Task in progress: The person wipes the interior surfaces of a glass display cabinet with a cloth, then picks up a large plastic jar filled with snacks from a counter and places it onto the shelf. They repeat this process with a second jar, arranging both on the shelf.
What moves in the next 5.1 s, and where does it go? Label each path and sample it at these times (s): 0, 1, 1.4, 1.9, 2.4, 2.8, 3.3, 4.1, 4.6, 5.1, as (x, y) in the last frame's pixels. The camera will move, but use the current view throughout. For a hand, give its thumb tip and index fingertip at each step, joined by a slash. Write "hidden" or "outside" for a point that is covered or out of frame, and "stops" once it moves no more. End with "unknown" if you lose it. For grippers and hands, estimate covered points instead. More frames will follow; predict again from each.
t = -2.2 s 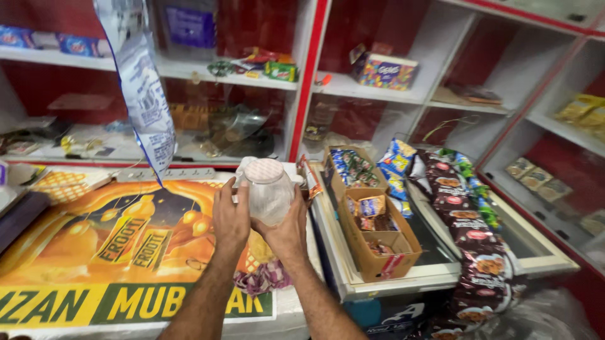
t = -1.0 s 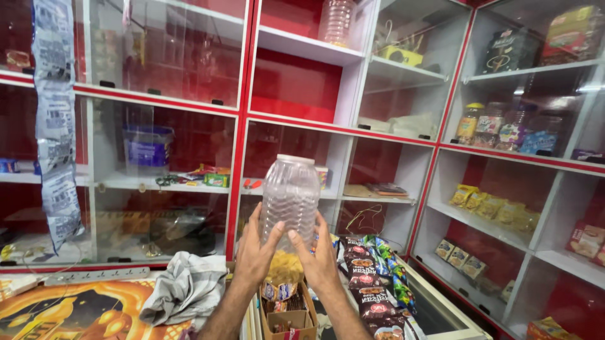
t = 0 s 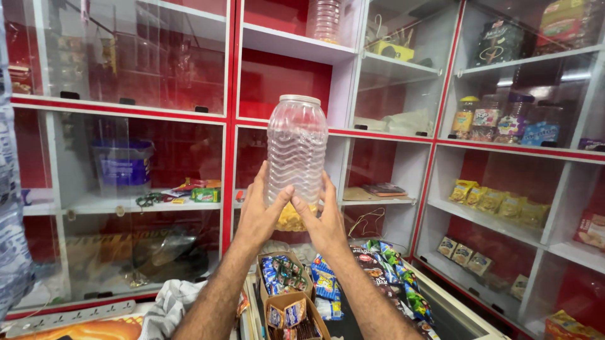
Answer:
clear ribbed jar with white lid: (296, 161) (306, 95) (315, 69) (309, 39) (301, 22) (295, 29) (286, 31) (283, 33) stops
left hand: (290, 189)/(261, 163) (304, 116)/(286, 102) (313, 92)/(299, 67) (307, 60)/(295, 40) (297, 45)/(287, 25) (291, 46)/(282, 29) (281, 54)/(272, 37) (280, 57)/(273, 47) (282, 53)/(275, 49) (277, 63)/(271, 47)
right hand: (295, 201)/(325, 173) (310, 126)/(328, 106) (319, 92)/(332, 75) (313, 62)/(325, 47) (302, 47)/(315, 32) (296, 49)/(309, 32) (288, 57)/(298, 39) (286, 52)/(287, 48) (285, 58)/(288, 49) (285, 74)/(292, 56)

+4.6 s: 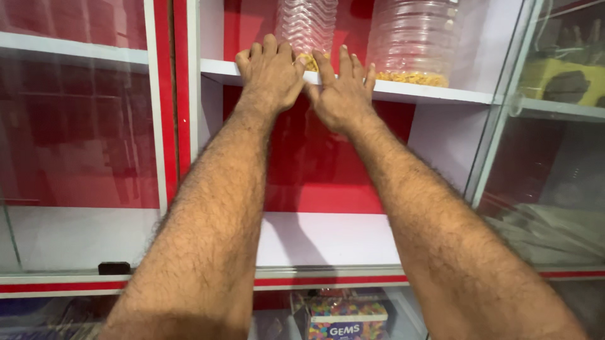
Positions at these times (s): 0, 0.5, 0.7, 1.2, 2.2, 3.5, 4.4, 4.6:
left hand: (302, 63)/(287, 54) (285, 94)/(271, 51) (283, 118)/(262, 67) (292, 243)/(268, 200) outside unknown
right hand: (305, 79)/(318, 51) (306, 123)/(325, 69) (312, 152)/(331, 101) (339, 254)/(345, 192) outside unknown

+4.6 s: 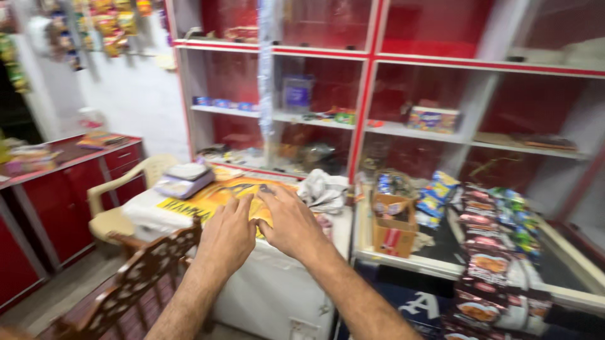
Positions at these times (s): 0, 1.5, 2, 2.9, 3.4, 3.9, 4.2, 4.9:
left hand: (252, 222)/(248, 194) outside outside outside outside outside outside outside
right hand: (259, 224)/(260, 191) outside outside outside outside outside outside outside

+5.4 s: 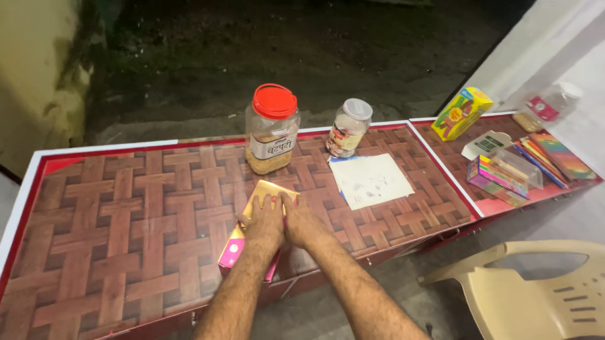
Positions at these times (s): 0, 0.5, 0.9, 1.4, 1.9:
pink and yellow chocolate box: (259, 229) (192, 216) stops
left hand: (279, 228)/(278, 195) (239, 206)/(226, 174) (274, 127)/(254, 104) (268, 112)/(245, 103) (269, 130)/(247, 116)
right hand: (284, 230)/(283, 193) (241, 198)/(240, 165) (271, 125)/(286, 99) (275, 112)/(292, 101) (280, 129)/(300, 106)

